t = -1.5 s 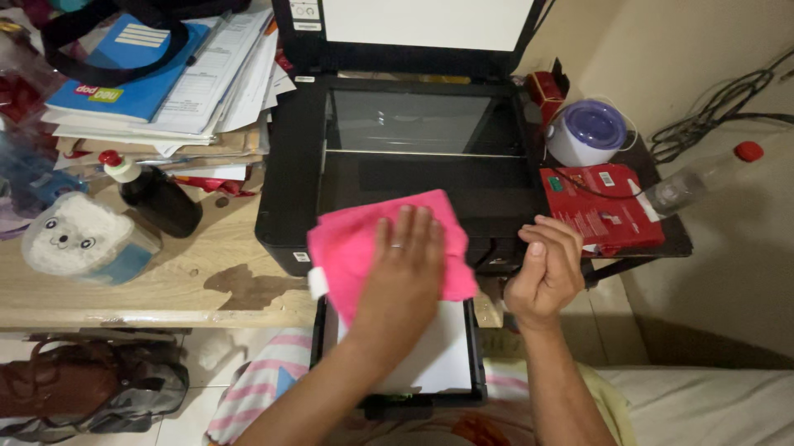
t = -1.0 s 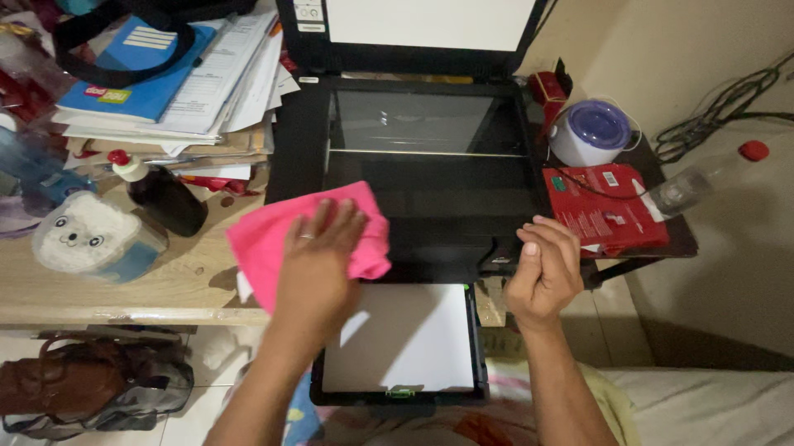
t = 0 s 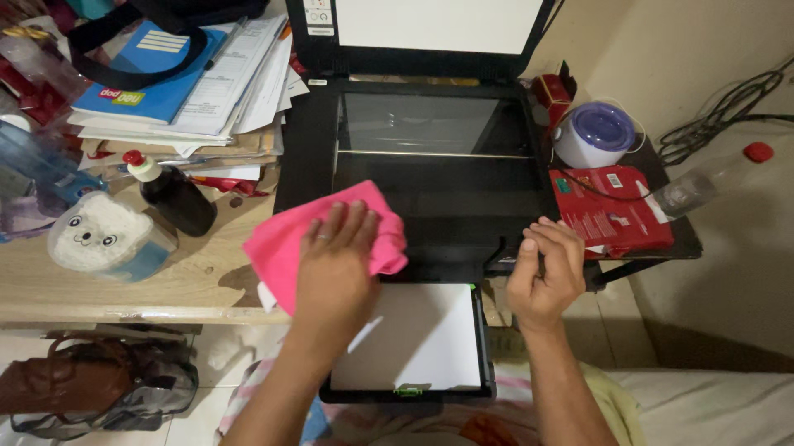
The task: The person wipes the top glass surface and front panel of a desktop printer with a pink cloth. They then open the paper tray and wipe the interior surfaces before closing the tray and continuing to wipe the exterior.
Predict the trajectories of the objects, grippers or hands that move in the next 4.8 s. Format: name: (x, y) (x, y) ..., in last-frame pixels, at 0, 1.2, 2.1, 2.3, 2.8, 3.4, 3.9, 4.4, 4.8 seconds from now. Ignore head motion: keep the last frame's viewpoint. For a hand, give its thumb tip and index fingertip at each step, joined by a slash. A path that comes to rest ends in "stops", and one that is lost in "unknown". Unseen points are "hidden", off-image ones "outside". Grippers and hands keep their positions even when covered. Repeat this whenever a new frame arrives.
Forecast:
pink cloth: (323, 242) (348, 234) (339, 242) (396, 246) (442, 227) (444, 246) (485, 253) (484, 247) (540, 252)
left hand: (364, 269)/(371, 214) (390, 260)/(398, 211) (380, 266)/(382, 215) (439, 253)/(434, 217) (478, 288)/(488, 254) (358, 255)/(374, 242) (368, 257)/(365, 232) (396, 256)/(394, 217) (390, 268)/(394, 222)
right hand: (531, 237)/(526, 231) (500, 251)/(496, 238) (501, 252)/(497, 240) (507, 252)/(499, 238) (473, 275)/(469, 228) (378, 263)/(404, 205) (453, 254)/(453, 220) (444, 246)/(446, 223) (534, 239)/(541, 211)

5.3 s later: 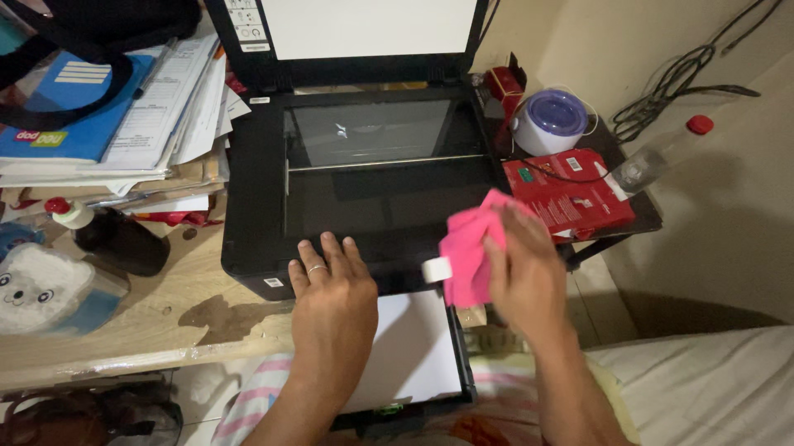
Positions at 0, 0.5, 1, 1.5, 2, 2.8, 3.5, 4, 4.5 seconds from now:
pink cloth: (486, 248) (487, 247) (444, 254) (496, 249) (440, 257) (413, 282) (430, 318) (397, 316) (413, 313)
left hand: (350, 279)/(343, 239) (347, 276)/(344, 237) (351, 277)/(345, 238) (348, 276)/(344, 238) (349, 277)/(344, 239) (337, 285)/(335, 250) (324, 274)/(327, 248) stops
right hand: (491, 237)/(497, 207) (501, 236)/(506, 212) (406, 277)/(393, 244) (489, 247)/(498, 219) (409, 276)/(409, 243) (393, 315)/(378, 277) (405, 300)/(411, 274) (357, 324)/(337, 297) (410, 301)/(423, 268)

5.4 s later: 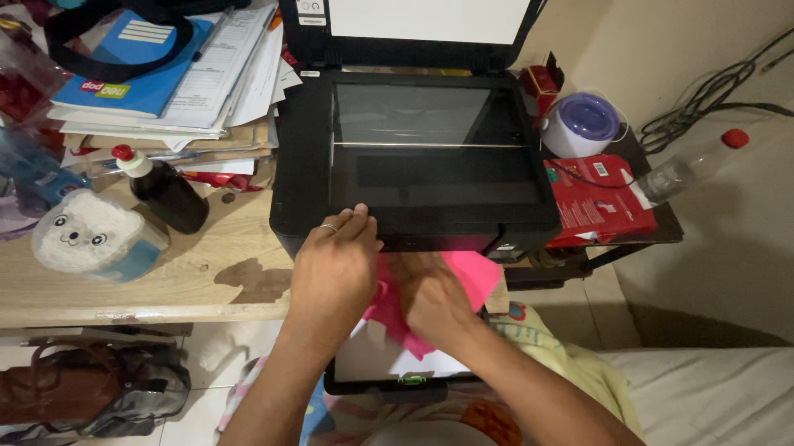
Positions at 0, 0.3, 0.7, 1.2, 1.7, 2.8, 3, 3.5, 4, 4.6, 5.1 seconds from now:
pink cloth: (432, 295) (434, 294) (442, 281) (442, 277) (455, 285) (458, 296) (464, 296) (489, 305) (522, 299) (519, 297) (525, 320)
black printer output tray extension: hidden hidden hidden hidden hidden hidden hidden (408, 265) (410, 268) (415, 298) (415, 301)
left hand: (376, 246)/(369, 227) (375, 245)/(371, 222) (378, 255)/(367, 215) (381, 259)/(368, 217) (378, 255)/(367, 217) (364, 258)/(371, 220) (368, 265)/(369, 220) (406, 303)/(402, 285) (412, 295)/(409, 284) (420, 355)/(415, 349) (401, 316)/(385, 304)
right hand: (406, 294)/(396, 271) (437, 289)/(440, 245) (357, 314)/(380, 261) (376, 282)/(370, 265) (422, 293)/(431, 247) (452, 299)/(430, 262) (450, 300)/(439, 265) (514, 284)/(498, 273) (551, 287)/(542, 266) (553, 285)/(543, 263) (552, 293)/(536, 281)

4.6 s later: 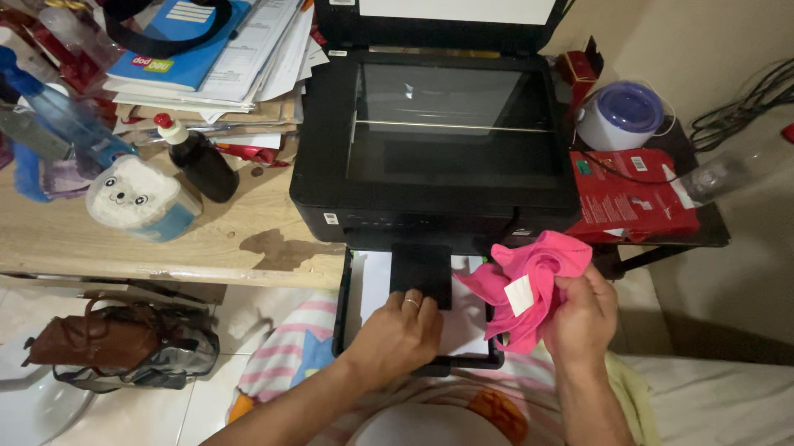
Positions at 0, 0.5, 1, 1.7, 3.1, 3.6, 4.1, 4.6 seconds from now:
pink cloth: (527, 285) (532, 308) (481, 332) (491, 325) (475, 266) (469, 266) (487, 274) (464, 277)
black printer output tray extension: (421, 276) (418, 278) (417, 275) (415, 275) (412, 294) (410, 295) (411, 294) (401, 301)
left hand: (421, 332)/(416, 326) (403, 291)/(388, 278) (384, 288)/(385, 258) (410, 325)/(409, 313) (382, 326)/(390, 304) (379, 310)/(386, 301) (382, 314)/(386, 306) (383, 317)/(387, 306)
right hand: (564, 274)/(555, 252) (562, 283)/(546, 269) (476, 287)/(455, 253) (486, 282)/(466, 276) (426, 252)/(415, 234) (425, 243)/(419, 236) (435, 247)/(440, 247) (414, 265)/(404, 259)

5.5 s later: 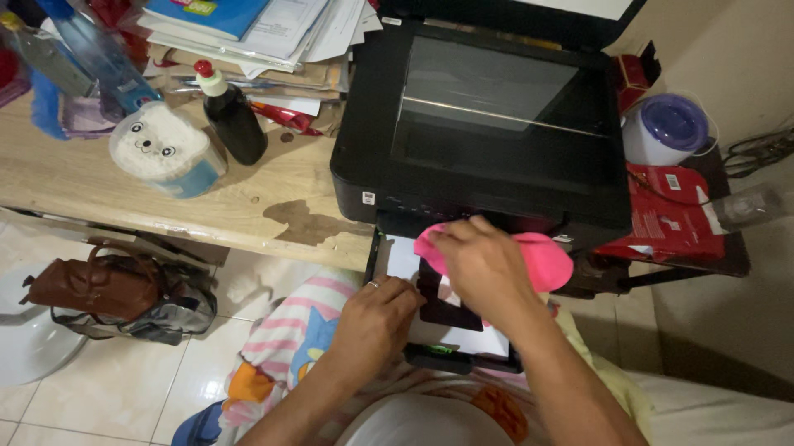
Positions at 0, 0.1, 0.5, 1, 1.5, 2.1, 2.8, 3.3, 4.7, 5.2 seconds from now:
pink cloth: (496, 260) (494, 262) (500, 266) (499, 274) (490, 297) (479, 313) (510, 355) (509, 284) (486, 272) (488, 301)
black printer output tray extension: (437, 300) (434, 299) (440, 309) (448, 307) (448, 295) (452, 286) (458, 282) (454, 290) (451, 297) (458, 288)
right hand: (454, 262)/(431, 234) (447, 278)/(425, 255) (444, 285)/(430, 281) (459, 298)/(432, 287) (473, 303)/(443, 289) (454, 302)/(435, 300) (489, 333)/(474, 330) (481, 259)/(473, 253) (460, 268)/(437, 248) (497, 281)/(495, 258)

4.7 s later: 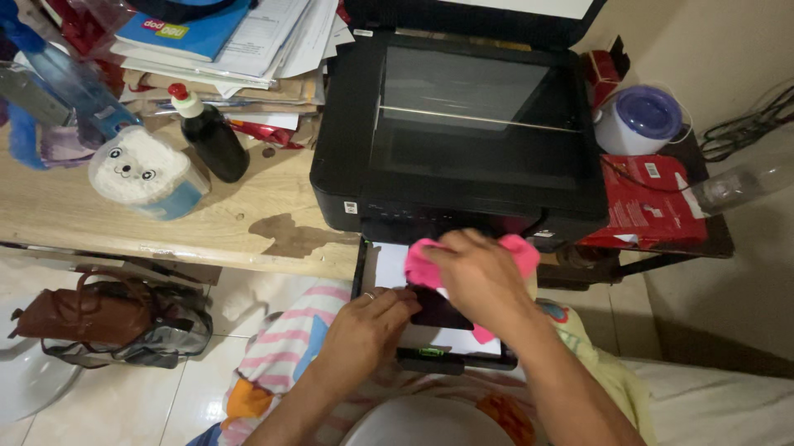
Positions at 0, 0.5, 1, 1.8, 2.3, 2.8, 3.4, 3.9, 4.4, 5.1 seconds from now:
pink cloth: (471, 270) (478, 298) (486, 323) (504, 354) (409, 310) (322, 330) (395, 316) (401, 320) (400, 318) (393, 354)
black printer output tray extension: (434, 297) (440, 288) (443, 294) (449, 294) (466, 278) (466, 278) (450, 288) (459, 288) (468, 286) (470, 285)
left hand: (402, 323)/(414, 310) (398, 324)/(412, 307) (399, 329)/(412, 313) (398, 329)/(410, 314) (439, 377)/(411, 312) (309, 295)/(305, 273) (397, 271)/(393, 241) (390, 276)/(402, 258) (390, 276)/(399, 265) (388, 314)/(390, 317)
right hand: (447, 268)/(423, 250) (485, 277)/(482, 255) (477, 281)/(469, 270) (488, 306)/(493, 307) (424, 310)/(427, 298) (458, 299)/(461, 266) (455, 338)/(443, 314) (457, 331)/(441, 314) (453, 329)/(439, 313) (447, 325)/(439, 305)

